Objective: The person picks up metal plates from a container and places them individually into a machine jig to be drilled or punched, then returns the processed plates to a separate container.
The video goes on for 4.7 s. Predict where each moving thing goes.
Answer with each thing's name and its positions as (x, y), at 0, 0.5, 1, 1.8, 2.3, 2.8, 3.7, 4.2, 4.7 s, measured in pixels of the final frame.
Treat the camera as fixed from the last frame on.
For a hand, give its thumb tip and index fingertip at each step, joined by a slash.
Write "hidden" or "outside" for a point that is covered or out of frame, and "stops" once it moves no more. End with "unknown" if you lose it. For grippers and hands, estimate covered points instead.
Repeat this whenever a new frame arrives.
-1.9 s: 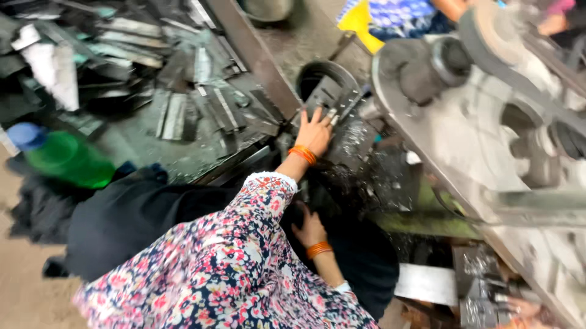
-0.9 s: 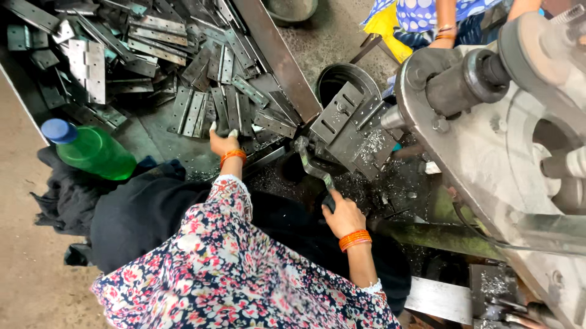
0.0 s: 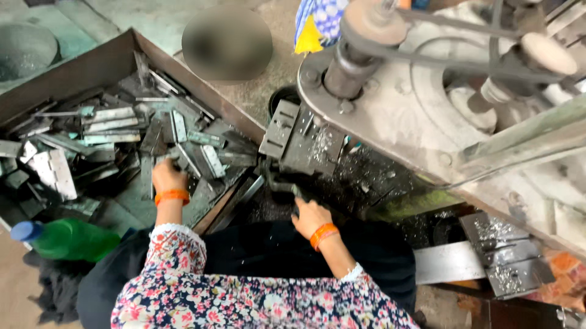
bent metal lever with black grip: (282, 186) (277, 191) (288, 195) (285, 199) (288, 209) (291, 199) (286, 217) (290, 205) (289, 205)
steel hinge plate: (179, 163) (269, 159) (288, 156) (287, 146) (291, 140) (289, 139) (294, 135) (297, 128) (298, 129)
left hand: (179, 170)/(176, 157) (249, 156)/(239, 137) (275, 184)/(277, 163) (284, 170)/(283, 162) (289, 165)/(288, 160) (287, 163)/(287, 155) (294, 159)/(293, 155) (293, 152)/(293, 145) (291, 156)/(290, 150)
right hand: (292, 216)/(297, 198) (285, 222)/(291, 204) (284, 219)/(291, 202) (284, 218)/(292, 204) (287, 242)/(287, 224) (291, 228)/(294, 213) (286, 253)/(286, 238) (291, 243)/(293, 226) (291, 240)/(294, 224)

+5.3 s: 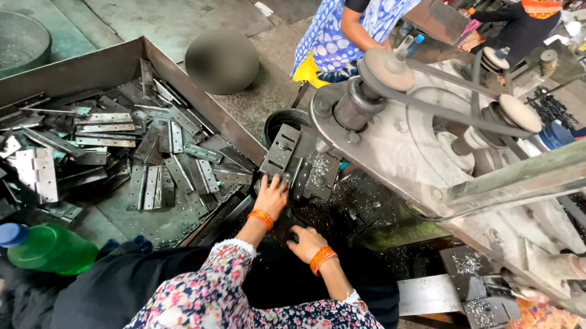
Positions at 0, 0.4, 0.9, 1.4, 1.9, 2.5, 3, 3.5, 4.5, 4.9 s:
bent metal lever with black grip: (287, 214) (293, 205) (293, 205) (293, 205) (289, 214) (285, 210) (284, 214) (286, 201) (269, 202) (274, 200)
steel hinge plate: (294, 174) (291, 174) (304, 180) (298, 161) (300, 158) (300, 147) (302, 142) (305, 135) (304, 140) (304, 140)
steel hinge plate: (203, 175) (203, 175) (203, 175) (203, 175) (203, 175) (203, 175) (203, 175) (203, 175) (203, 175) (192, 164)
left hand: (282, 198)/(284, 189) (286, 182)/(285, 172) (284, 170)/(277, 154) (285, 183)/(287, 178) (288, 179)/(287, 174) (291, 167)/(291, 160) (295, 166)/(294, 161) (296, 160)/(294, 154) (199, 177)/(173, 170) (201, 171)/(175, 168)
right hand: (288, 243)/(292, 229) (305, 211)/(315, 195) (320, 190)/(322, 180) (294, 215)/(300, 193) (285, 250)/(289, 229) (283, 244)/(288, 226) (279, 253)/(280, 236) (288, 234)/(293, 218) (284, 231)/(287, 218) (285, 230)/(289, 216)

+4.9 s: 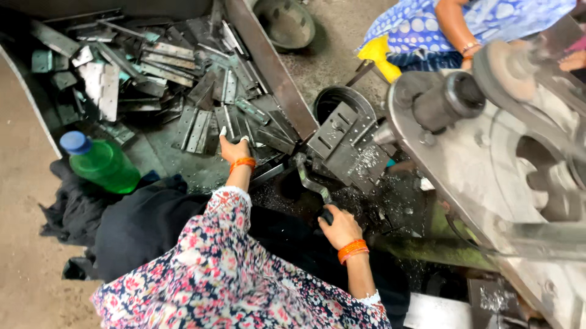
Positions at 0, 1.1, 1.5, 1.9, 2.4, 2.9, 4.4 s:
bent metal lever with black grip: (314, 186) (324, 192) (315, 198) stops
steel hinge plate: (363, 133) (368, 116) (371, 111) (373, 110) (371, 107) (371, 108) hidden
steel hinge plate: (241, 128) (347, 144) (349, 138) (351, 138) (351, 135) (351, 137) (352, 140)
left hand: (247, 137)/(224, 128) (327, 167)/(329, 163) (329, 165)/(330, 160) (329, 165)/(329, 160) (330, 165)/(328, 160) (331, 166)/(329, 160) (332, 163)/(333, 155)
right hand: (319, 219)/(325, 207) (312, 219)/(322, 204) (304, 229)/(311, 215) (305, 227)/(312, 213) (312, 219)/(320, 206) (312, 220)/(320, 205) (308, 225)/(317, 210)

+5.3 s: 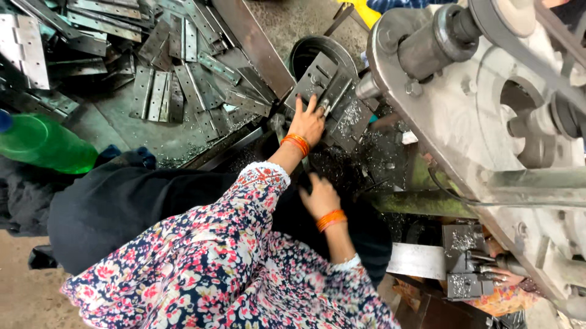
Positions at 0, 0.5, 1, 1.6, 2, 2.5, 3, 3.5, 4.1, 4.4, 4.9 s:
bent metal lever with black grip: (306, 164) (303, 159) (294, 177) (321, 167) (317, 164) (325, 166) (325, 166) (325, 166) (318, 162) (315, 170) (311, 168)
steel hinge plate: (338, 96) (340, 92) (337, 89) (311, 118) (304, 120) (302, 143) (322, 139) (325, 116) (330, 113) (330, 112) (333, 107)
left hand: (320, 124)/(318, 118) (321, 118)/(319, 113) (321, 112)/(320, 106) (294, 140)/(304, 124) (279, 142)/(290, 128) (282, 132)/(280, 122) (289, 111)/(291, 97) (304, 143)/(310, 129) (311, 132)/(312, 128) (311, 132)/(314, 126) (317, 130)/(317, 124)
right hand: (301, 192)/(309, 178) (299, 190)/(306, 175) (279, 209)/(287, 193) (289, 195)/(297, 184) (283, 192)/(290, 180) (311, 160)/(331, 147) (333, 158)/(338, 149) (310, 164)/(317, 144) (297, 198)/(308, 177) (294, 205)/(300, 185) (292, 202)/(298, 187)

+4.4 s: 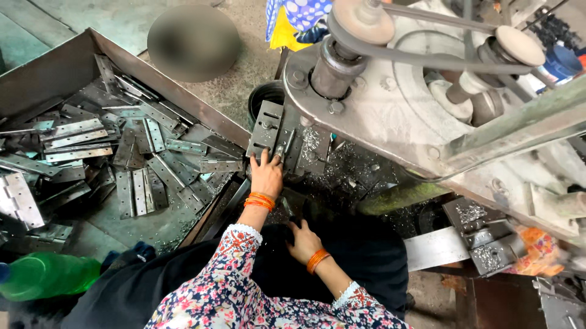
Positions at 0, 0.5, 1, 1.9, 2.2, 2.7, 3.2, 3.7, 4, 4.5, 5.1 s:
bent metal lever with black grip: (287, 207) (284, 205) (283, 197) (284, 209) (284, 195) (283, 205) (284, 210) (285, 203) (285, 211) (261, 197) (275, 196)
steel hinge plate: (287, 146) (288, 141) (287, 139) (289, 132) (288, 128) (291, 124) (293, 120) (292, 116) (294, 116) (293, 123) (293, 123)
left hand: (278, 171)/(279, 163) (282, 167)/(281, 161) (282, 163)/(280, 159) (283, 163)/(282, 155) (283, 163)/(282, 155) (287, 156)/(286, 148) (288, 146)/(286, 142) (289, 144)/(287, 139) (290, 143)/(288, 135) (204, 187)/(186, 181) (188, 183)/(160, 187)
right hand: (288, 243)/(287, 221) (286, 241)/(287, 224) (292, 229)/(294, 213) (288, 242)/(289, 225) (292, 227)/(294, 211) (290, 244)/(290, 227) (289, 243)/(289, 229) (293, 236)/(294, 221) (289, 245)/(290, 230) (288, 221)/(289, 208) (296, 224)/(298, 212)

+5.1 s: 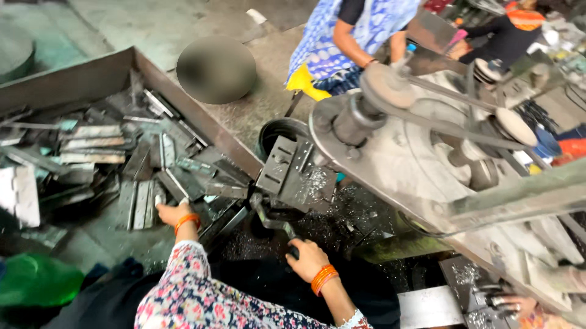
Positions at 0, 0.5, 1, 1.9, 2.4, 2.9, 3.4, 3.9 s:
bent metal lever with black grip: (275, 223) (270, 217) (281, 227) (277, 236) (274, 242) (276, 235) (276, 227) (275, 244)
steel hinge plate: (305, 158) (305, 158) (298, 148) hidden hidden hidden hidden hidden
steel hinge plate: (176, 186) (213, 175) (288, 184) (286, 172) (287, 166) (291, 162) (291, 159) (295, 158)
left hand: (185, 198)/(157, 197) (219, 189)/(197, 174) (279, 201)/(278, 186) (281, 195)/(279, 190) (282, 190)/(279, 185) (286, 183)/(285, 179) (286, 183)/(285, 179) (285, 182)/(285, 175)
right hand: (287, 256)/(291, 244) (278, 249)/(283, 238) (276, 249)/(283, 234) (273, 271)/(277, 253) (269, 277)/(271, 260) (273, 273)/(278, 256) (281, 257)/(288, 239) (271, 285)/(273, 267)

